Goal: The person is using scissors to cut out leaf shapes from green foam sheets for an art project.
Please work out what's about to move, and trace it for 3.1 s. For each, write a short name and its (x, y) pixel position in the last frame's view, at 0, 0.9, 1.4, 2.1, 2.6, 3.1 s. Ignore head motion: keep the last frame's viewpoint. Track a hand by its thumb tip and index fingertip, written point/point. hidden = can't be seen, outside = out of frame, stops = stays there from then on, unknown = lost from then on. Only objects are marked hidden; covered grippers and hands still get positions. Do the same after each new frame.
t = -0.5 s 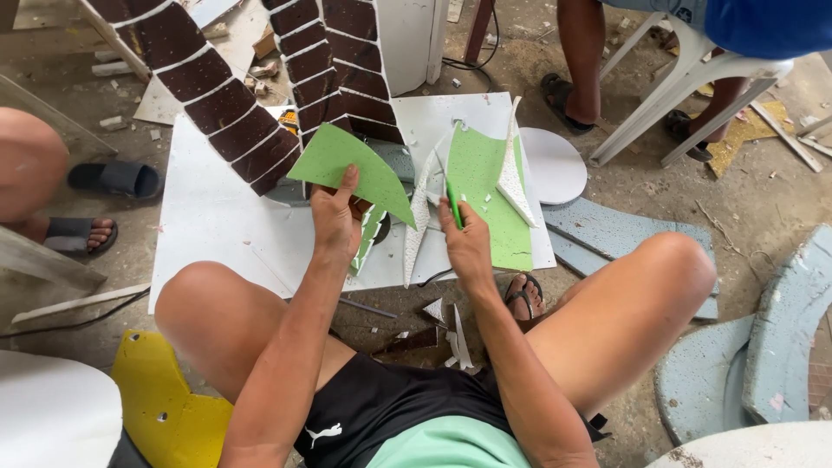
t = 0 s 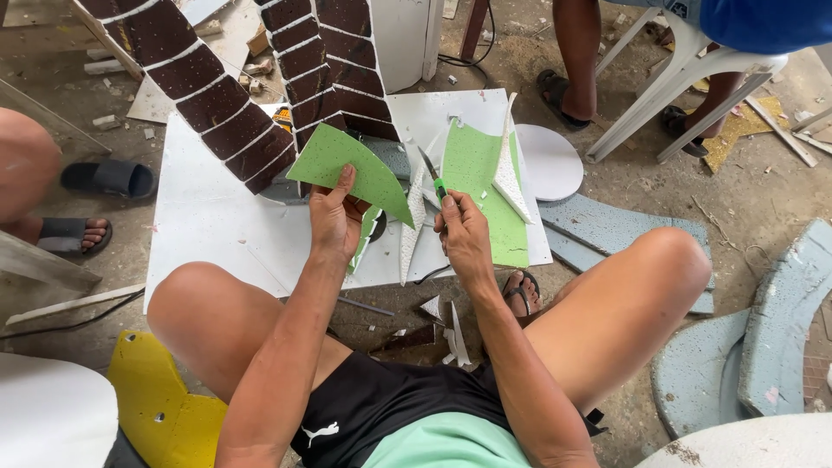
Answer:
green leaf-shaped foam piece: (345, 165) (350, 164) (344, 160) (332, 159) (324, 154) (323, 145)
green-handled knife: (438, 186) (395, 153) (388, 170) (379, 181) (378, 184) (383, 190)
left hand: (348, 170)/(338, 161) (364, 174)/(348, 158) (358, 171)/(347, 156) (347, 166)/(339, 157) (341, 163)/(329, 151) (362, 174)/(338, 154)
right hand: (448, 196)/(436, 194) (408, 177)/(401, 148) (403, 193)/(394, 165) (393, 204)/(385, 173) (393, 210)/(386, 179) (394, 216)/(389, 183)

